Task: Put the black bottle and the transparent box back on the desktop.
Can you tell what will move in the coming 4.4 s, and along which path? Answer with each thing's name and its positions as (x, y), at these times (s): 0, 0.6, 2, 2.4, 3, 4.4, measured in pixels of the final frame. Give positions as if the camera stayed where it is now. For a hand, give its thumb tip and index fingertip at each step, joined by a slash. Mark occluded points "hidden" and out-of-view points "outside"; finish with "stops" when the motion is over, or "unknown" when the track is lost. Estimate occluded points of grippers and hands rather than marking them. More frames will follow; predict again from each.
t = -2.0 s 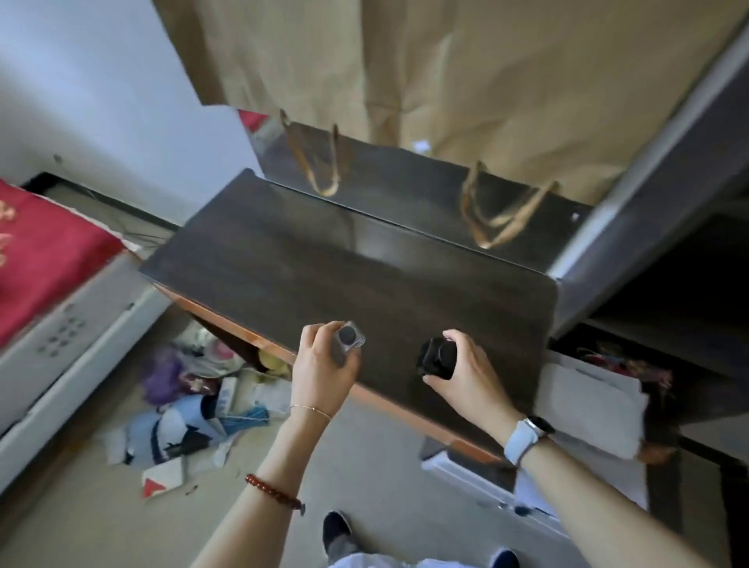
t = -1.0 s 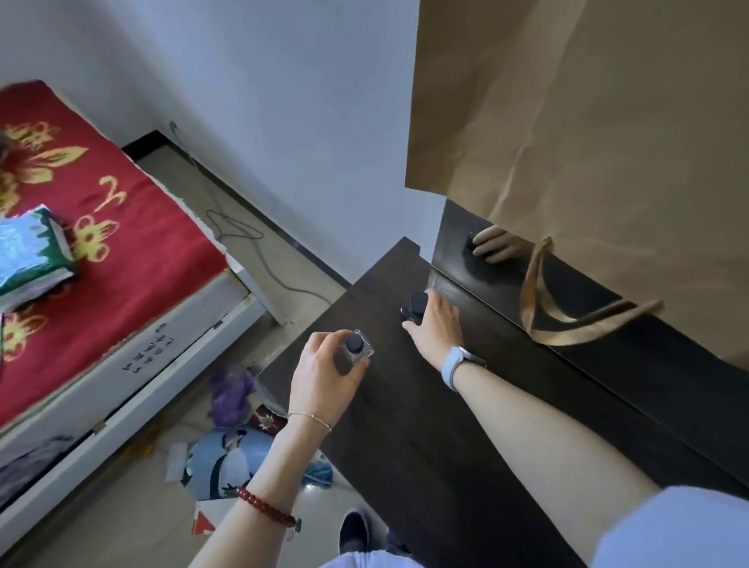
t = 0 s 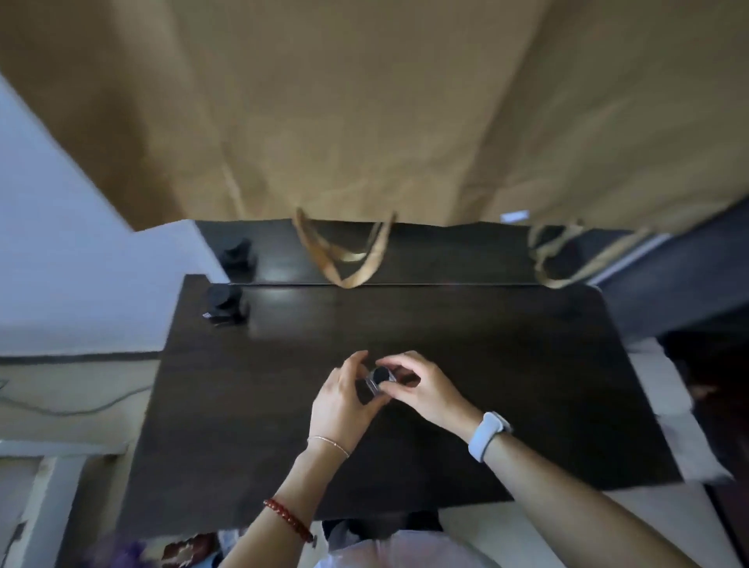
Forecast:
small clear glass bottle with black cap: (380, 379) (618, 345) (599, 324) stops
white-lidded storage box: (669, 385) (669, 385) (632, 382) (617, 386) (637, 409) (374, 407)
small orange gourd: (703, 394) (703, 394) (703, 394) (704, 402) (717, 415) (469, 389)
left hand: (391, 388)/(365, 347) (589, 398)/(570, 344) (674, 402)/(651, 359) (667, 410)/(637, 348) (696, 419)/(684, 371) (410, 396)/(406, 355)
right hand: (380, 386)/(373, 366) (629, 344)/(627, 337) (708, 393)/(711, 384) (711, 403)/(709, 401) (723, 418)/(719, 409) (475, 377)/(464, 367)

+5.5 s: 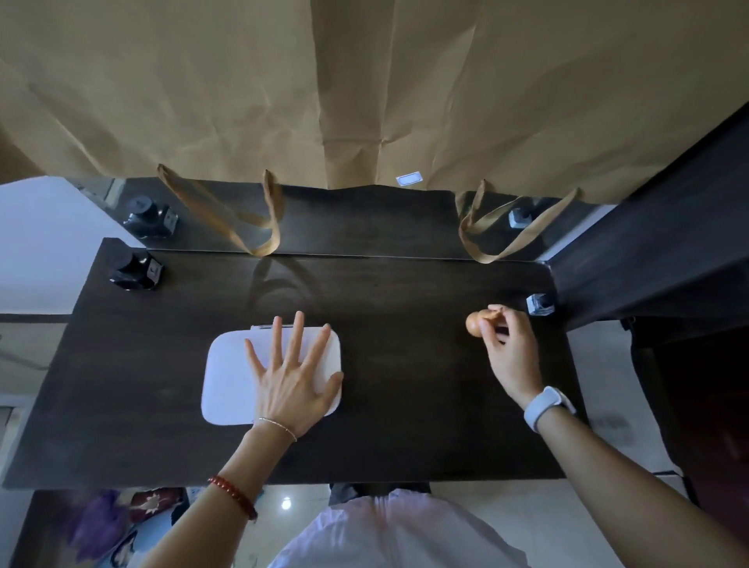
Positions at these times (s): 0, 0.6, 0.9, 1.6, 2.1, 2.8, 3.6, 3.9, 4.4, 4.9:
white-lidded storage box: (272, 375) (245, 377) stops
small orange gourd: (482, 322) (518, 303) stops
transparent compartment box: (578, 432) (578, 432) (578, 432) (578, 432) (581, 426) (514, 356) (441, 294) (441, 289) (485, 273) (512, 277)
left hand: (340, 368)/(325, 327) (463, 384)/(442, 323) (463, 383)/(444, 322) (586, 407)/(567, 360) (593, 407)/(561, 361) (497, 331)/(500, 333) (439, 313)/(423, 275) (441, 325)/(441, 294) (476, 298)/(478, 268) (487, 300)/(492, 274)
right hand: (480, 324)/(487, 309) (528, 299)/(533, 290) (533, 302)/(538, 275) (591, 444)/(596, 402) (611, 453)/(597, 426) (534, 381)/(531, 316) (493, 378)/(503, 333) (496, 381)/(504, 334) (498, 381)/(507, 332) (504, 381)/(521, 330)

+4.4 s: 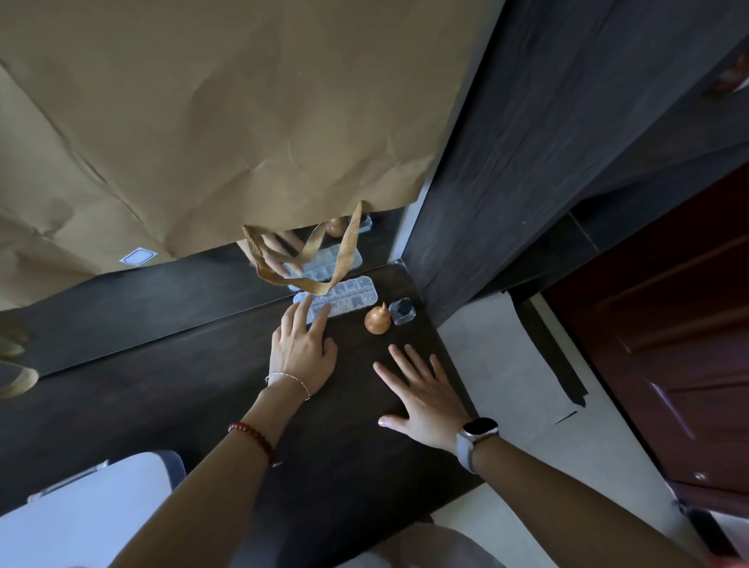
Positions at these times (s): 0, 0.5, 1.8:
transparent compartment box: (336, 299) (366, 292) (375, 284)
left hand: (329, 334)/(323, 297) (344, 329)/(343, 297) (351, 383)/(336, 346)
right hand: (380, 415)/(374, 357) (386, 412)/(389, 348) (386, 412)/(390, 348)

